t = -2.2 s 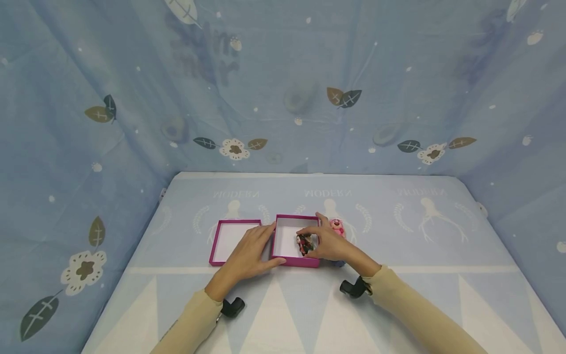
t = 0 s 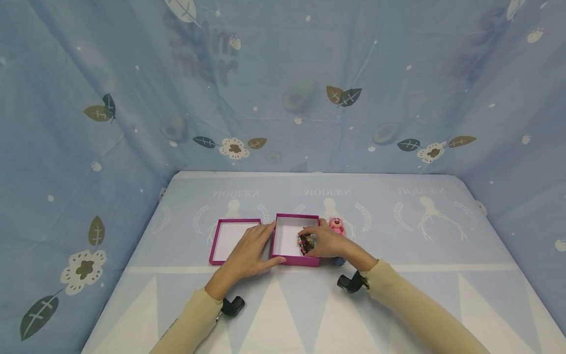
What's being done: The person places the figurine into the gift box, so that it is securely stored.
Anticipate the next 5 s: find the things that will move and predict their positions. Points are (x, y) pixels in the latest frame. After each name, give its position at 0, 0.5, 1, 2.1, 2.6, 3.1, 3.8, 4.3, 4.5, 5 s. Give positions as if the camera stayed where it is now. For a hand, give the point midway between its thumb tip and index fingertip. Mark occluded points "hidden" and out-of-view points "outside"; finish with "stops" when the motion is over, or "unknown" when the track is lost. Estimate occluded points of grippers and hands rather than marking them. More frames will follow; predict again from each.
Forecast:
black and red caped figurine: (304, 244) (304, 245) (303, 244) (303, 245) (301, 245) (288, 247) stops
right hand: (299, 248) (299, 247) (297, 247) (298, 247) (298, 248) (295, 247) (294, 244) (295, 241) (301, 234) (327, 225)

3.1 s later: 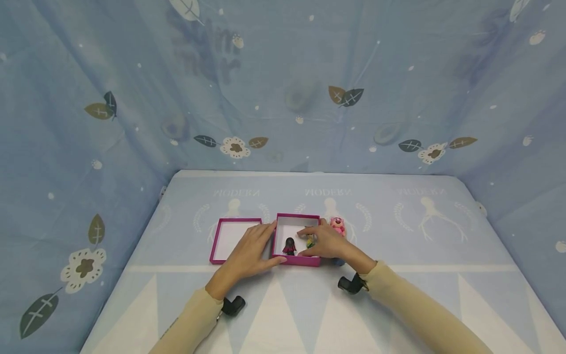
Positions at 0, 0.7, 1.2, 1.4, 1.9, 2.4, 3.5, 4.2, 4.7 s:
right hand: (296, 246) (295, 244) (296, 240) (302, 234) (328, 225) (339, 217) (333, 228) (336, 229) (338, 229)

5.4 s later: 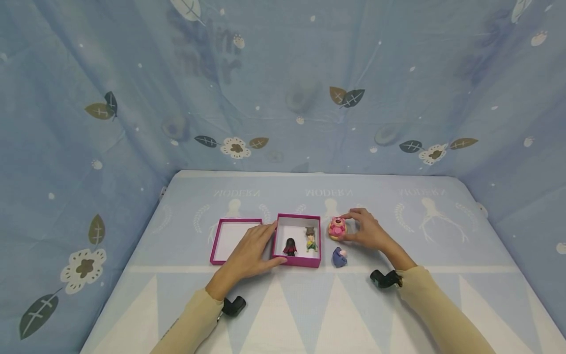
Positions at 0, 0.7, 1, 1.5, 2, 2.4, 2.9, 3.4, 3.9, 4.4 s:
pink bear figurine: (337, 228) (337, 228) (337, 229) (337, 225) (336, 221) (332, 214) (310, 216) (294, 230) (287, 233) (286, 235)
right hand: (338, 229) (338, 229) (338, 230) (339, 226) (337, 220) (332, 214) (311, 217) (294, 230) (288, 235) (286, 235)

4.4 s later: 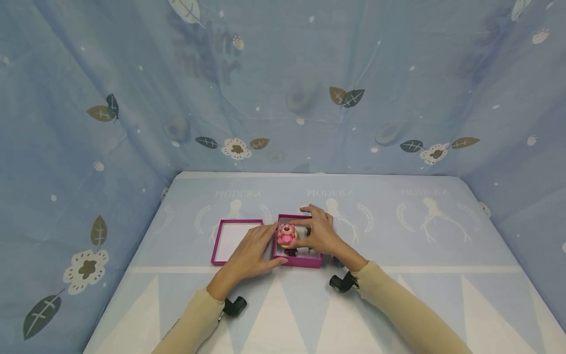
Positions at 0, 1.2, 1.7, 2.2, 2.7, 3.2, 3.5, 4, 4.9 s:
right hand: (287, 236) (288, 232) (289, 232) (290, 233) (290, 235) (289, 237) (292, 240) (294, 241) (302, 252)

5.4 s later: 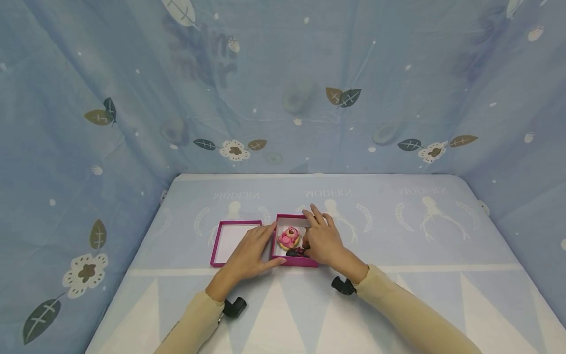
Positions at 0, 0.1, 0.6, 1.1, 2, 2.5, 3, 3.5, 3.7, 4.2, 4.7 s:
right hand: (304, 252) (303, 253) (305, 256) (303, 254) (298, 253) (301, 255) (304, 255) (300, 250) (297, 247) (297, 245) (335, 234)

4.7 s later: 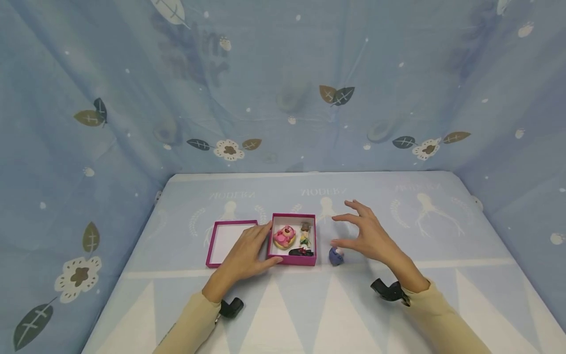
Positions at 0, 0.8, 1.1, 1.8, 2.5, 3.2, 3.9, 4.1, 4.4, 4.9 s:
small blue figurine: (336, 257) (336, 257) (336, 257) (336, 257) (336, 257) (336, 253) (338, 252) (338, 253) (339, 251) (344, 236)
right hand: (330, 233) (349, 230) (347, 233) (339, 246) (332, 249) (328, 254) (334, 252) (334, 253) (335, 250) (340, 237)

